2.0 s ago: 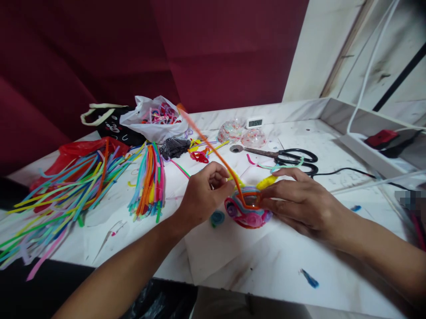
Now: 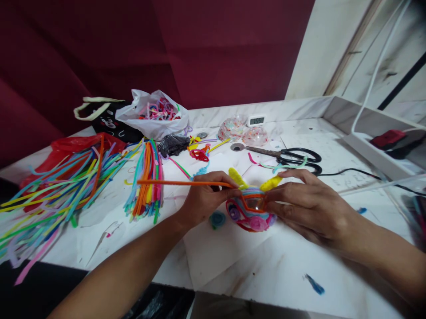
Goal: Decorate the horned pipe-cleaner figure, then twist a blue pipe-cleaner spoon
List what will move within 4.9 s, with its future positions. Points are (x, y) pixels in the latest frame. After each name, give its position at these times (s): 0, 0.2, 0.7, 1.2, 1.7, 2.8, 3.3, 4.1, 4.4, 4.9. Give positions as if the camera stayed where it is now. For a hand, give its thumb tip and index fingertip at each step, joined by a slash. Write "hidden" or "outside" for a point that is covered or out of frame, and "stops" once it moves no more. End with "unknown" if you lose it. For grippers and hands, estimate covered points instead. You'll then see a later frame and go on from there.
long orange pipe cleaner: (196, 183) (194, 187) (192, 194) (197, 193) (199, 188) (195, 192) (193, 193) (197, 198) (189, 194) (190, 191)
left hand: (244, 193)/(238, 191) (243, 194)/(236, 192) (247, 201)/(240, 199) (248, 199)/(241, 198) (249, 197)/(241, 199) (244, 195)/(237, 197) (240, 196)/(237, 198) (241, 199)/(239, 196) (238, 196)/(236, 196) (236, 195)/(234, 196)
right hand: (277, 213)/(262, 213) (277, 214)/(264, 215) (285, 221)/(270, 219) (295, 232)/(275, 225) (295, 230)/(274, 222) (291, 230)/(273, 218) (292, 224)/(271, 213) (279, 223)/(265, 213) (289, 231)/(266, 214) (284, 225)/(268, 213)

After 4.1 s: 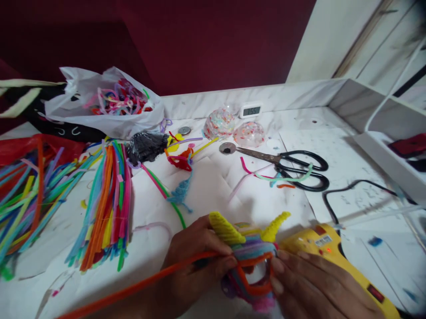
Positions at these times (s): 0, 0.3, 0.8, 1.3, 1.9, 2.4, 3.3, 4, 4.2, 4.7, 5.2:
horned pipe-cleaner figure: (252, 269) (248, 267) (248, 263) (249, 264) (248, 264) (250, 267) (251, 271) (252, 277) (251, 276) (252, 278) (254, 280)
long orange pipe cleaner: (163, 275) (151, 267) (152, 261) (151, 260) (145, 246) (159, 245) (175, 220) (168, 234) (167, 233) (164, 237) (164, 237)
left hand: (232, 259)/(230, 259) (229, 251)/(226, 252) (226, 245)/(223, 248) (226, 243)/(224, 245) (229, 242)/(219, 240) (231, 250)/(224, 246) (240, 271)/(231, 250) (245, 287)/(234, 258) stops
right hand: (285, 290)/(267, 277) outside/(268, 286) (297, 313)/(272, 286) (293, 303)/(273, 283) (288, 309)/(271, 288) (289, 300)/(270, 289) (291, 306)/(269, 295) (290, 313)/(269, 299) (290, 314)/(269, 299) (293, 310)/(271, 300) (298, 298)/(283, 292)

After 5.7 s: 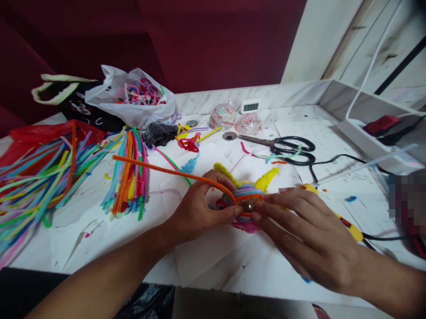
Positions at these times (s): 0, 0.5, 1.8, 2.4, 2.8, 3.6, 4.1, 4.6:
horned pipe-cleaner figure: (246, 205) (244, 207) (246, 206) (247, 203) (248, 197) (260, 166) (262, 169) (264, 170)
long orange pipe cleaner: (180, 174) (182, 175) (182, 172) (182, 173) (185, 171) (212, 142) (212, 144) (213, 146)
left hand: (242, 210)/(233, 193) (243, 212)/(234, 192) (243, 212)/(227, 167) (243, 203)/(212, 156) (245, 197)/(211, 150) (260, 168)/(234, 132) (260, 170)/(235, 134) (266, 173)/(247, 138)
right hand: (273, 236)/(255, 226) (270, 225)/(252, 211) (262, 230)/(259, 187) (256, 229)/(259, 196) (254, 221)/(258, 189) (266, 184)/(269, 152) (277, 157)/(283, 138) (270, 166)/(282, 135)

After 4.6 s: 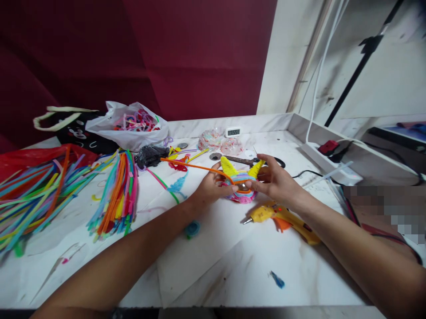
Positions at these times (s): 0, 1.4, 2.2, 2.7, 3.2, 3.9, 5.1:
horned pipe-cleaner figure: (242, 186) (240, 180) (241, 178) (240, 177) (237, 177) (226, 168) (218, 164)
long orange pipe cleaner: (198, 167) (191, 160) (191, 158) (188, 156) (188, 151) (175, 149) (167, 146)
left hand: (241, 188)/(228, 159) (236, 183)/(229, 167) (238, 178)/(236, 169) (236, 176)/(229, 170) (234, 176)/(230, 167) (222, 168)/(219, 163) (216, 163)/(212, 162)
right hand: (246, 183)/(255, 156) (250, 185)/(262, 150) (251, 183)/(263, 151) (252, 180)/(263, 154) (250, 181)/(261, 155) (301, 194)/(285, 191) (260, 169)/(259, 167)

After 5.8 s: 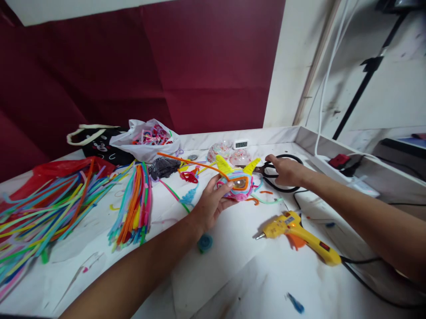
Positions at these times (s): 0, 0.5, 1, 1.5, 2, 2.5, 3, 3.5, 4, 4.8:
horned pipe-cleaner figure: (238, 183) (241, 185) (241, 189) (242, 191) (243, 192) (243, 192) (241, 193) (241, 193) (242, 189) (240, 184)
long orange pipe cleaner: (196, 163) (199, 163) (201, 164) (205, 162) (206, 163) (205, 165) (197, 177) (211, 152) (223, 170) hidden
black-handled scissors: (268, 171) (275, 178) (285, 187) (300, 201) (299, 200) (295, 199) (293, 198) (290, 200) (281, 190) (274, 182)
left hand: (233, 183)/(230, 174) (237, 185)/(233, 175) (239, 189)/(229, 175) (243, 193)/(231, 176) (244, 195)/(233, 177) (243, 194)/(236, 179) (244, 194)/(237, 183) (242, 193)/(234, 178) (239, 190)/(231, 176) (235, 185)/(230, 172)

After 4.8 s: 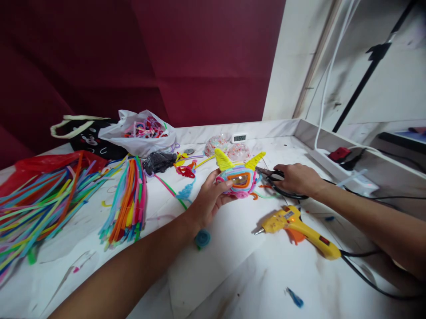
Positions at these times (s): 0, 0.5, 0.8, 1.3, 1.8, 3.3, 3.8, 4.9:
horned pipe-cleaner figure: (238, 179) (241, 183) (243, 185) (244, 187) stops
left hand: (233, 180)/(229, 166) (238, 183)/(231, 169) (243, 188)/(235, 170) (246, 190)/(239, 176) (244, 187)/(239, 178) (247, 191)/(238, 180) (247, 191)/(244, 178) (249, 196)/(243, 178)
right hand: (273, 181)/(275, 172) (259, 190)/(260, 176) (252, 195)/(257, 181) (254, 196)/(257, 184) (254, 197)/(256, 185) (254, 201)/(253, 203) (252, 208)/(250, 208) (255, 209)/(251, 210)

